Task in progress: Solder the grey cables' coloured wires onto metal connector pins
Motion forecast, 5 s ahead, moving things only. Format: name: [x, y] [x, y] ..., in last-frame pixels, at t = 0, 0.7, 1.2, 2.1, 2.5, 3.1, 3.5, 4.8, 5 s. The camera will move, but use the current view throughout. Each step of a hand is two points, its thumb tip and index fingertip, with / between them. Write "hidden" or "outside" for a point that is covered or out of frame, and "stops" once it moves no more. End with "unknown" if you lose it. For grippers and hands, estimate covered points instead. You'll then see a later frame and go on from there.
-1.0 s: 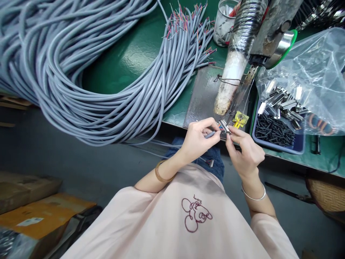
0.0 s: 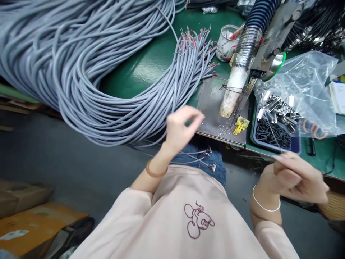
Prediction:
grey cable with coloured wires: hidden [222, 138] [217, 140] [217, 147] [219, 143] [219, 145] [218, 144] [219, 149] [218, 149]
left hand: [201, 117]/[200, 118] [211, 144]/[214, 136] [225, 143]/[222, 141] [227, 147]/[230, 144] [228, 144]/[223, 142] [228, 148]/[224, 146] [229, 145]/[223, 144] [232, 153]/[227, 154] [231, 153]/[225, 153]
right hand: [271, 168]/[262, 155] [255, 144]/[250, 140] [227, 147]/[225, 149] [232, 144]/[230, 144] [229, 143]/[228, 144] [230, 143]/[229, 145] [229, 146]/[228, 149] [276, 116]/[277, 115] [262, 113]/[262, 111]

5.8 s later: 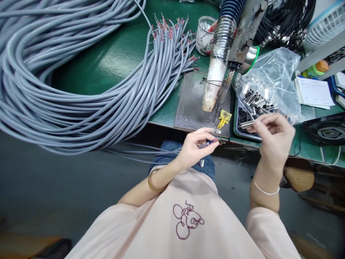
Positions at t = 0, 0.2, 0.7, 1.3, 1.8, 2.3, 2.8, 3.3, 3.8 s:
grey cable with coloured wires: [204, 145] [208, 150] [203, 143] [200, 135] [200, 131] [200, 129] [200, 130] [200, 130] [200, 127]
metal pin connector: [247, 125] [223, 137] [218, 138] [215, 127] [212, 122] [213, 120] [213, 122] [212, 121] [213, 118]
thin silver solder wire: [233, 104] [231, 109] [227, 109] [225, 107] [224, 107] [224, 108] [224, 109] [225, 109] hidden
left hand: [220, 145]/[217, 146] [222, 148]/[225, 147] [218, 145]/[214, 145] [213, 131]/[209, 134] [212, 126]/[209, 130] [212, 123]/[210, 127] [212, 125]/[209, 129] [214, 125]/[210, 129] [213, 122]/[210, 126]
right hand: [253, 121]/[260, 125] [229, 133]/[233, 138] [220, 141]/[224, 145] [219, 133]/[221, 134] [215, 131]/[217, 132] [215, 128]/[216, 130] [214, 131]/[215, 133] [215, 130]/[217, 132] [215, 126]/[216, 127]

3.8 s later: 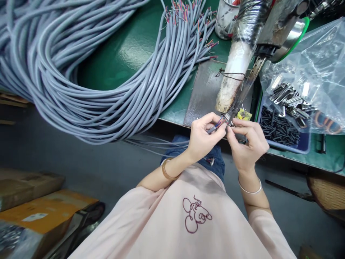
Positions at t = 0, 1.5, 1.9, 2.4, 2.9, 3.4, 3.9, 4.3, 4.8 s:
grey cable with coloured wires: [212, 129] [211, 143] [214, 138] [215, 144] [214, 145] [213, 140] [213, 140] [212, 133] [213, 133]
metal pin connector: [227, 119] [229, 141] [226, 138] [228, 143] [228, 154] [222, 150] [229, 144] [229, 136] [229, 132]
thin silver solder wire: hidden [249, 122] [250, 122] [249, 122] [244, 114] [243, 114] [253, 120] [260, 123] [250, 111]
left hand: [227, 125]/[224, 129] [224, 148]/[227, 144] [225, 141]/[224, 139] [230, 151]/[221, 147] [228, 151]/[216, 149] [226, 144]/[218, 143] [227, 143]/[215, 143] [225, 135]/[213, 135] [226, 132]/[216, 134]
right hand: [229, 128]/[230, 131] [235, 147]/[234, 137] [231, 150]/[227, 141] [234, 148]/[231, 147] [234, 142]/[228, 136] [228, 143]/[224, 134] [273, 145]/[275, 128] [260, 152]/[268, 146] [232, 142]/[235, 145]

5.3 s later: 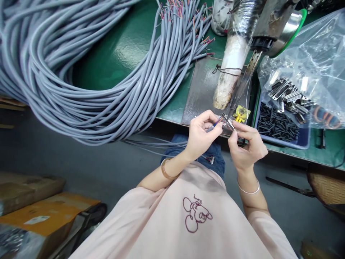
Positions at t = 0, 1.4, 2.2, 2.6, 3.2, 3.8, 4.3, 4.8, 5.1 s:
grey cable with coloured wires: [210, 129] [211, 129] [210, 129] [210, 130] [211, 137] [211, 143] stops
metal pin connector: [227, 122] [230, 122] [229, 121] [227, 123] [230, 134] [224, 142] [225, 148] [225, 145] [224, 145]
thin silver solder wire: [247, 102] [244, 104] [244, 103] [242, 104] [244, 108] [247, 115] [248, 115] [250, 117] [250, 118]
left hand: [224, 124]/[218, 127] [223, 125]/[220, 129] [224, 125]/[218, 128] [222, 127]/[217, 130] [222, 140]/[224, 135] [223, 145]/[225, 143] [223, 146]/[222, 148] [224, 144]/[223, 145] [223, 143]/[223, 146]
right hand: [232, 132]/[235, 136] [231, 130]/[233, 134] [230, 129]/[232, 134] [228, 132]/[230, 136] [248, 138]/[250, 138] [230, 144]/[227, 134] [229, 144]/[226, 135] [233, 142]/[230, 134] [228, 144]/[225, 134]

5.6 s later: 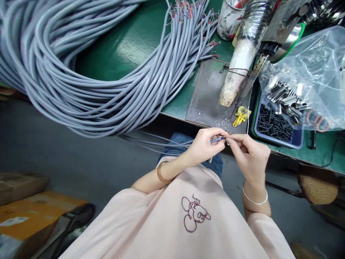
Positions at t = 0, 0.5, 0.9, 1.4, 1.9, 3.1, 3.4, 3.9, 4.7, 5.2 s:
grey cable with coloured wires: [216, 140] [215, 136] [211, 140] [211, 138] [215, 136] [214, 128] [214, 126] stops
metal pin connector: [227, 142] [227, 132] [228, 134] [228, 134] [227, 133] [230, 124] [231, 119] stops
thin silver solder wire: [249, 115] [249, 119] [247, 111] [253, 113] [249, 113] [250, 106] [246, 105] stops
left hand: [224, 143]/[229, 140] [218, 139]/[222, 137] [228, 139]/[223, 140] [222, 131]/[215, 134] [232, 140]/[224, 138] [228, 125]/[220, 128] [228, 123]/[223, 125] [229, 120]/[224, 123] stops
right hand: [228, 141]/[226, 139] [222, 149]/[218, 143] [236, 136]/[234, 136] [246, 139]/[250, 139] [229, 138]/[229, 137] [232, 132]/[235, 137] [232, 128]/[235, 134] [233, 126]/[235, 132] [231, 126]/[234, 131] [230, 126]/[232, 130]

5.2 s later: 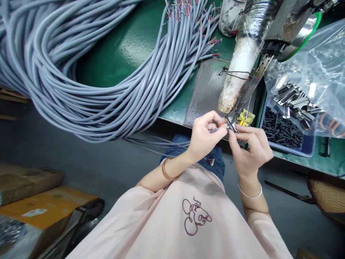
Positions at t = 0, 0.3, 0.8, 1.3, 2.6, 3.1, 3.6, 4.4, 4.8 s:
grey cable with coloured wires: [213, 130] [214, 131] [215, 143] [198, 156] [212, 137] [214, 132] stops
metal pin connector: [231, 124] [231, 124] [233, 141] [214, 161] [232, 134] [231, 125] stops
thin silver solder wire: [248, 108] [248, 108] [276, 133] [269, 101] [257, 118] [254, 109] [250, 107] [251, 108] [248, 108]
left hand: [228, 125]/[222, 129] [228, 126]/[221, 130] [227, 144]/[223, 145] [211, 159]/[205, 155] [230, 135]/[220, 136] [228, 127]/[222, 130] [230, 128]/[224, 129] [229, 127]/[225, 130] [228, 126]/[223, 129]
right hand: [231, 132]/[233, 137] [230, 134]/[233, 139] [280, 166]/[264, 173] [241, 128]/[248, 134] [248, 147]/[251, 144] [234, 136]/[234, 139] stops

